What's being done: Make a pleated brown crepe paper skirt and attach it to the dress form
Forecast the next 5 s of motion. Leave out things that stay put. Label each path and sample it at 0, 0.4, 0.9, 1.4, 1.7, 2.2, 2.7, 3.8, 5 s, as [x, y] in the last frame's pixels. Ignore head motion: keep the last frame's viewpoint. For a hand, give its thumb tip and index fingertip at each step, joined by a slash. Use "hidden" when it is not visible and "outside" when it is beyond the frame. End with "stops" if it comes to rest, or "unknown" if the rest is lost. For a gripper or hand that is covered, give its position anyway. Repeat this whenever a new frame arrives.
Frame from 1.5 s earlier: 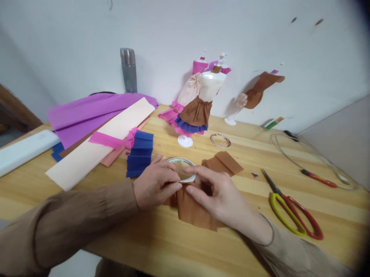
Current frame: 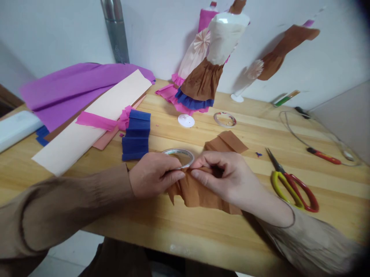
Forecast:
brown crepe paper strip: [197, 192] [195, 194] [195, 193] [200, 173] [201, 166] [199, 170] [195, 171] [186, 178] [194, 185]
white tape roll: [179, 159] [178, 158] [177, 159] [182, 145] [186, 139] [183, 141] [180, 143] [180, 150] [182, 151]
left hand: [185, 172]/[169, 180] [186, 173]/[171, 182] [189, 175]/[177, 183] [182, 160]/[181, 147] [182, 149]/[168, 146] [186, 175]/[189, 165] [189, 172]/[186, 160] [171, 147]/[168, 150] [186, 161]/[174, 172]
right hand: [191, 170]/[193, 178] [189, 172]/[191, 180] [188, 170]/[191, 170] [198, 155]/[197, 157] [200, 148]/[199, 152] [197, 148]/[195, 152] [193, 150]/[193, 155] [189, 158]/[188, 163] [187, 162]/[183, 160]

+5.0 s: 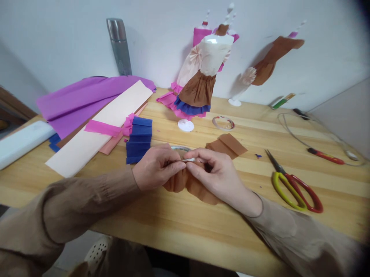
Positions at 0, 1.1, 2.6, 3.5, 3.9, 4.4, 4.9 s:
left hand: [186, 163]/[175, 174] [185, 164]/[176, 170] [186, 170]/[177, 173] [186, 168]/[177, 173] [184, 164]/[176, 170] [186, 167]/[178, 172] [187, 170]/[178, 178]
right hand: [187, 164]/[183, 162] [191, 162]/[196, 167] [186, 163]/[202, 170] [192, 163]/[196, 168] [193, 163]/[197, 168] [193, 164]/[195, 167] [190, 163]/[194, 156]

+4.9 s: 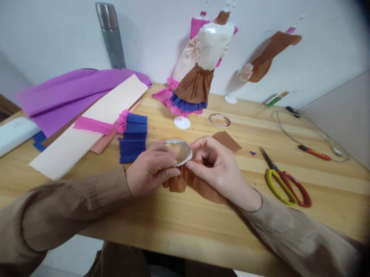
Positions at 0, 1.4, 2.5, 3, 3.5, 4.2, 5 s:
brown crepe paper strip: [195, 183] [193, 190] [189, 188] [189, 186] [191, 187] [195, 190] [194, 191]
white tape roll: [177, 153] [171, 146] [176, 149] [174, 149] [176, 152] [176, 153] [177, 156]
left hand: [183, 170]/[173, 179] [180, 163]/[168, 168] [179, 164]/[172, 169] [182, 168]/[171, 171] [184, 173]/[172, 172] [187, 176]/[174, 175] [184, 167]/[168, 177]
right hand: [186, 162]/[190, 155] [187, 168]/[190, 176] [189, 171]/[179, 169] [186, 168]/[184, 172] [186, 168]/[193, 176] [184, 166]/[198, 176] [188, 168]/[188, 174]

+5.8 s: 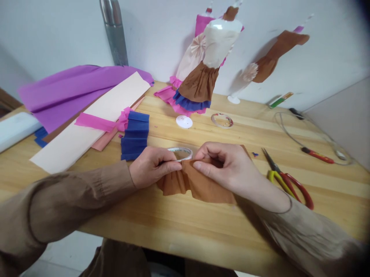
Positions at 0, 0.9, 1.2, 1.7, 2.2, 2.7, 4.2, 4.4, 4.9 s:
brown crepe paper strip: [199, 184] [194, 165] [194, 165] [196, 170] [193, 176] [193, 181] [194, 181] [191, 182] [182, 177]
white tape roll: [179, 155] [179, 144] [177, 144] [177, 148] [179, 150] [180, 154] [177, 153] stops
left hand: [183, 164]/[170, 174] [180, 149]/[170, 164] [180, 149]/[173, 162] [179, 154]/[170, 167] [180, 158]/[173, 168] [184, 168]/[174, 171] [185, 168]/[169, 171] stops
right hand: [193, 163]/[196, 167] [172, 192]/[180, 206] [184, 177]/[187, 190] [172, 188]/[170, 192] [248, 147]/[241, 156] [204, 146]/[205, 153] [190, 168]/[190, 173] [189, 169]/[192, 176] [187, 177]/[189, 184]

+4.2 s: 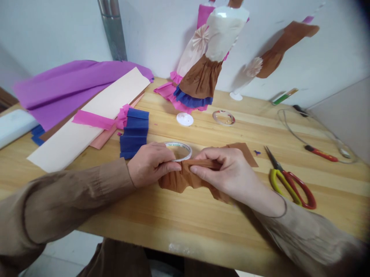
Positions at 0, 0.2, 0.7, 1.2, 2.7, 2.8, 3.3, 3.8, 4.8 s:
brown crepe paper strip: [194, 180] [191, 181] [182, 176] [199, 176] [191, 176] [189, 175] [197, 189] [197, 194] [197, 189]
left hand: [186, 167]/[169, 170] [186, 167]/[169, 170] [185, 166]/[169, 168] [184, 160]/[170, 166] [185, 165]/[170, 170] [186, 166]/[169, 171] [186, 170]/[171, 172] [187, 172]/[171, 174] [187, 175]/[173, 174]
right hand: [190, 167]/[190, 171] [190, 168]/[193, 175] [188, 176]/[190, 183] [195, 162]/[203, 167] [196, 166]/[193, 172] [198, 165]/[192, 169] [190, 173]/[188, 180] [189, 175]/[182, 179] [188, 168]/[196, 177]

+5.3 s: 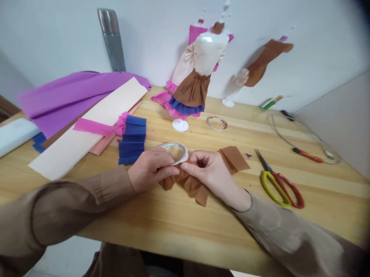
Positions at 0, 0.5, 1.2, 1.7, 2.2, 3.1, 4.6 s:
brown crepe paper strip: [193, 185] [195, 182] [186, 199] [181, 169] [191, 178] [184, 182] [179, 169]
white tape roll: [173, 154] [178, 153] [183, 168] [182, 140] [183, 146] [185, 155] [182, 145]
left hand: [183, 170]/[166, 176] [183, 152]/[172, 173] [182, 172]/[154, 179] [191, 141]/[185, 155] [193, 153]/[172, 168] [176, 144]/[173, 166] [164, 142]/[160, 145]
right hand: [179, 163]/[194, 171] [181, 162]/[182, 164] [194, 188]/[206, 187] [192, 177]/[179, 157] [205, 203]/[198, 214] [197, 160]/[193, 164] [192, 158]/[187, 158]

